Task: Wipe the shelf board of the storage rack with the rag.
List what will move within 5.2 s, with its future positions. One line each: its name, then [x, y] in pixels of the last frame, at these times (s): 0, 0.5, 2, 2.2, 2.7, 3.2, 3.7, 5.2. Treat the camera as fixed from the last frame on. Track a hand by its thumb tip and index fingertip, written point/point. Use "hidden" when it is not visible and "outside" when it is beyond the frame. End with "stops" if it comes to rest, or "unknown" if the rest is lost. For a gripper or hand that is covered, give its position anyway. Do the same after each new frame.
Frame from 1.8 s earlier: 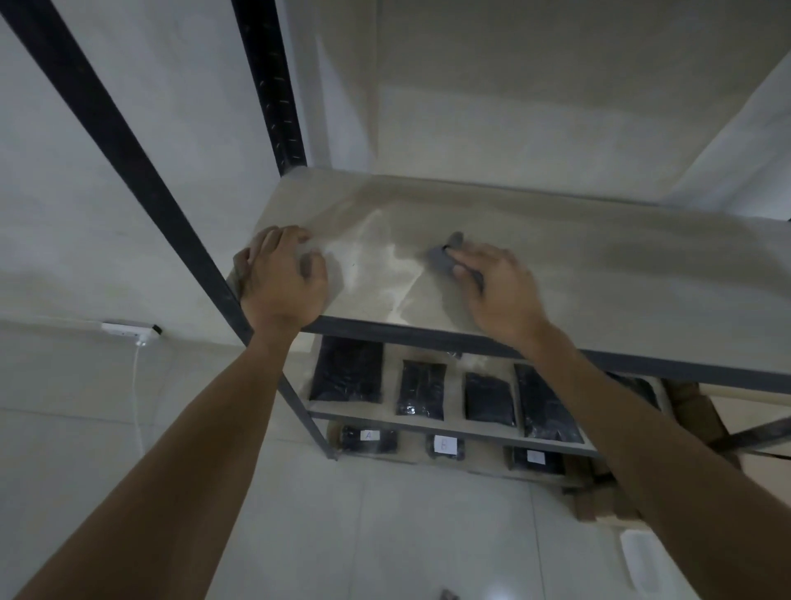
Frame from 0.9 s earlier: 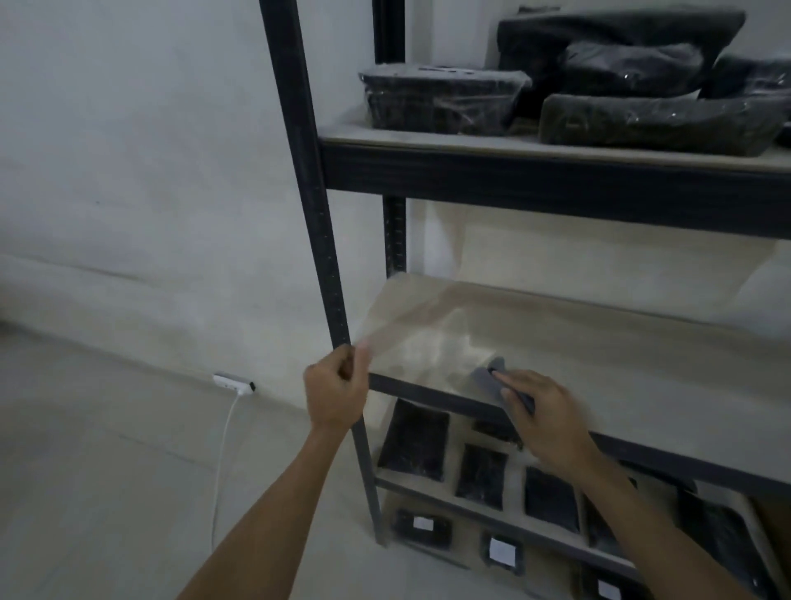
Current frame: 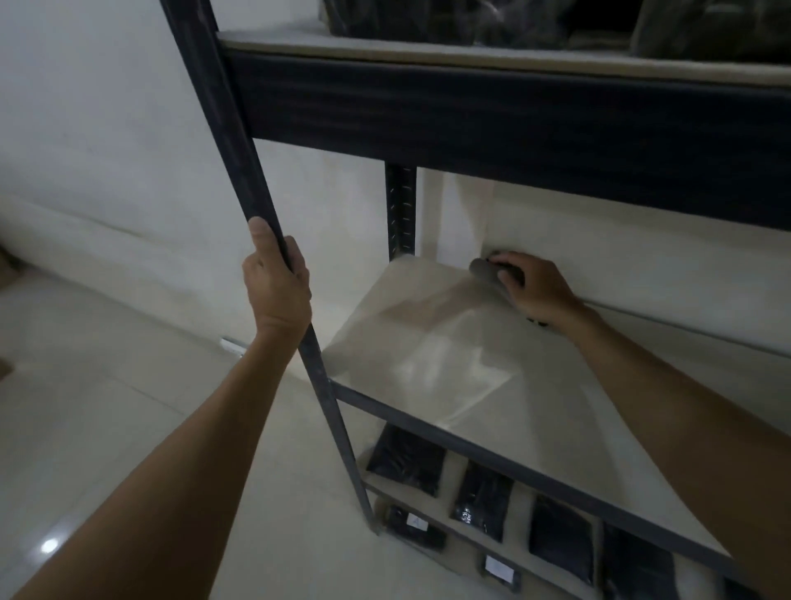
gray rag: [494, 275] [452, 255] [406, 278] [409, 262] [413, 290] [387, 307] [415, 310] [519, 289]
left hand: [255, 219]/[303, 270] [257, 220]/[298, 271] [247, 222]/[287, 270] [250, 223]/[292, 273] stops
right hand: [501, 276]/[490, 263] [464, 259]/[454, 250] [414, 280]/[399, 271] [407, 260]/[392, 251] [406, 284]/[391, 276] [398, 310]/[378, 297] [423, 319]/[405, 299] [530, 301]/[522, 277]

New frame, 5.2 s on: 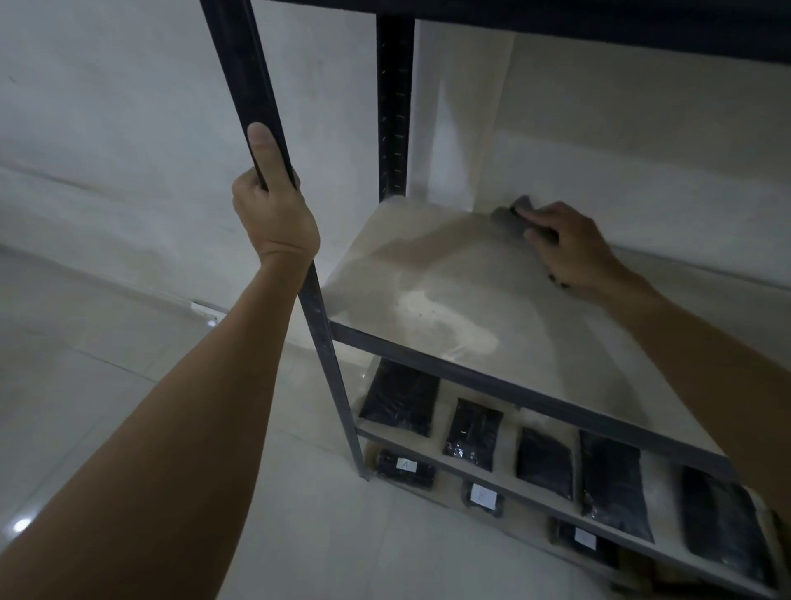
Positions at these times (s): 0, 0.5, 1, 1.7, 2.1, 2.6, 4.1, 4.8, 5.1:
gray rag: [517, 223] [458, 302] [471, 254] [379, 343] [445, 257] [416, 233] [355, 293] [378, 269] [364, 302]
right hand: [528, 235]/[519, 210] [469, 311]/[453, 285] [484, 260]/[470, 238] [394, 346]/[370, 320] [456, 266]/[443, 243] [430, 236]/[410, 212] [369, 300]/[341, 293] [384, 274]/[368, 253] [377, 304]/[352, 285]

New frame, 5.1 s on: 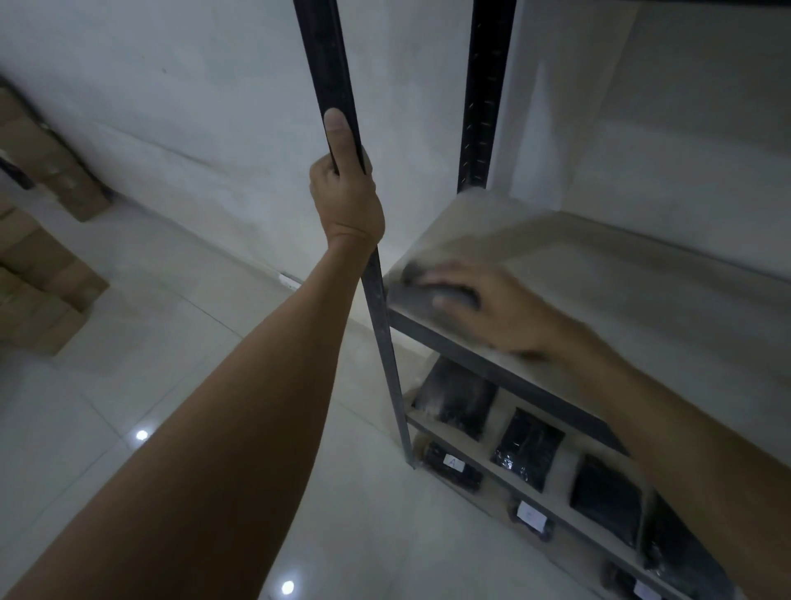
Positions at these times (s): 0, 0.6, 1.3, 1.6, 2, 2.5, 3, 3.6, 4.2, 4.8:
gray rag: [423, 294] [419, 321] [453, 324] [515, 328] [511, 299] [499, 204] [513, 241] [525, 279] [536, 270] [571, 292]
left hand: [334, 112]/[359, 182] [336, 109]/[365, 178] [329, 103]/[371, 176] [379, 225]/[377, 225] [530, 255]/[522, 271] [497, 211]/[494, 185] [504, 249]/[518, 221] [515, 281]/[535, 260] [525, 271]/[549, 247] [554, 295]/[589, 271]
right hand: [435, 298]/[414, 276] [433, 320]/[413, 298] [461, 321]/[450, 298] [529, 289]/[525, 280] [542, 287]/[543, 273] [732, 368]/[742, 342] [714, 377]/[724, 339] [706, 376]/[716, 338] [702, 377]/[715, 338] [707, 376]/[722, 337]

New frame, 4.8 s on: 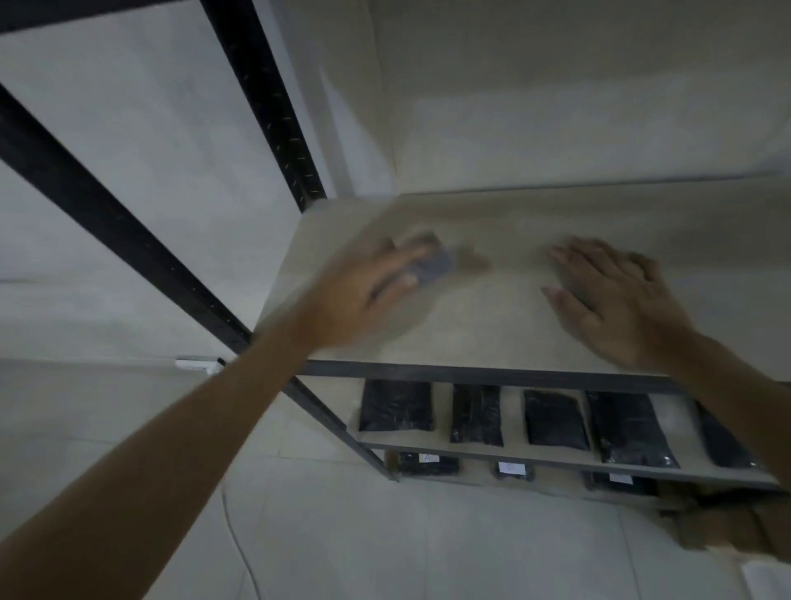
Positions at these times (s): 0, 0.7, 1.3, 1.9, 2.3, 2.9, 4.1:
gray rag: [423, 268] [470, 293] [363, 186] [432, 183] [495, 207] [515, 179] [557, 227]
left hand: [409, 278]/[430, 242] [463, 313]/[490, 293] [364, 193]/[355, 185] [426, 194]/[426, 171] [484, 211]/[488, 195] [503, 183]/[499, 179] [544, 228]/[548, 215]
right hand: [557, 290]/[557, 252] [556, 288]/[555, 254] [558, 285]/[556, 252] [606, 287]/[591, 258] [686, 309]/[673, 273] [689, 305]/[676, 270] [693, 306]/[677, 271]

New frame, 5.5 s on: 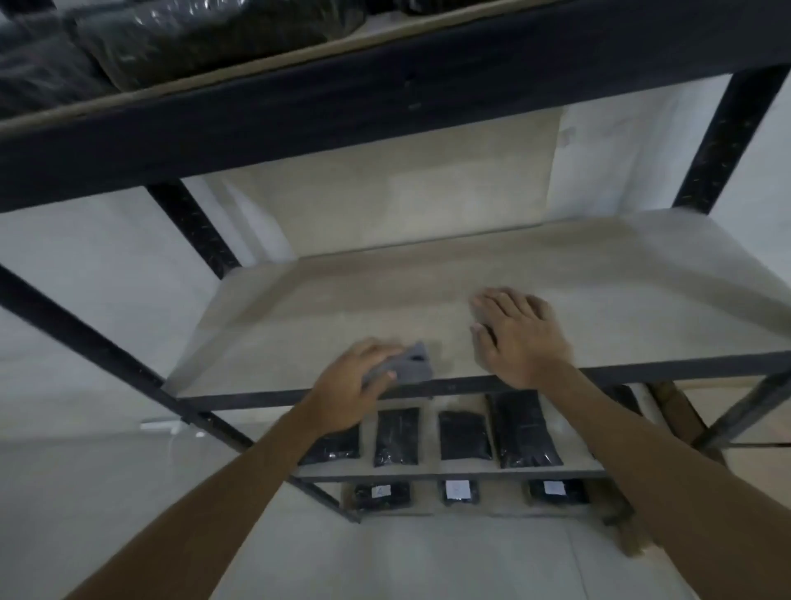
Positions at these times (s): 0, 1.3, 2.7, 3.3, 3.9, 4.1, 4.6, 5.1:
gray rag: [403, 366] [445, 233] [509, 298] [515, 324] [518, 333] [525, 367] [518, 372] [482, 236]
left hand: [391, 370]/[400, 349] [441, 237]/[444, 225] [510, 302]/[519, 289] [515, 324]/[516, 303] [515, 335]/[518, 309] [517, 360]/[538, 337] [515, 375]/[521, 348] [487, 240]/[474, 228]
right hand: [479, 327]/[478, 303] [600, 305]/[605, 274] [599, 308]/[605, 277] [599, 309]/[606, 279] [598, 310]/[605, 280] [601, 307]/[607, 277] [604, 303]/[611, 274] [678, 303]/[674, 277]

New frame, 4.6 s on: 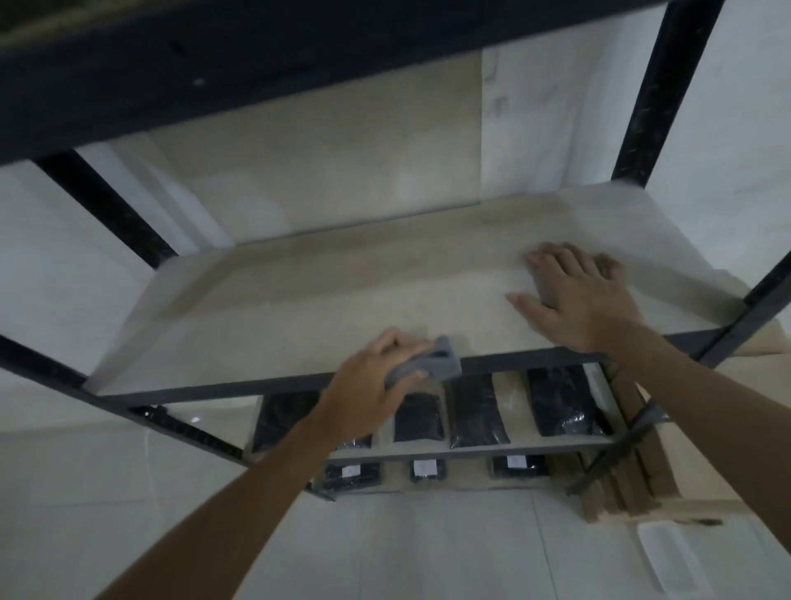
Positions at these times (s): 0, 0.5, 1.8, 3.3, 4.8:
gray rag: [426, 364] [411, 222] [494, 236] [526, 263] [477, 206]
left hand: [422, 368]/[433, 339] [415, 226]/[405, 214] [489, 239]/[494, 224] [522, 265]/[523, 259] [477, 206]/[467, 198]
right hand: [515, 291]/[530, 259] [589, 287]/[593, 260] [589, 289]/[595, 261] [610, 279]/[612, 257] outside

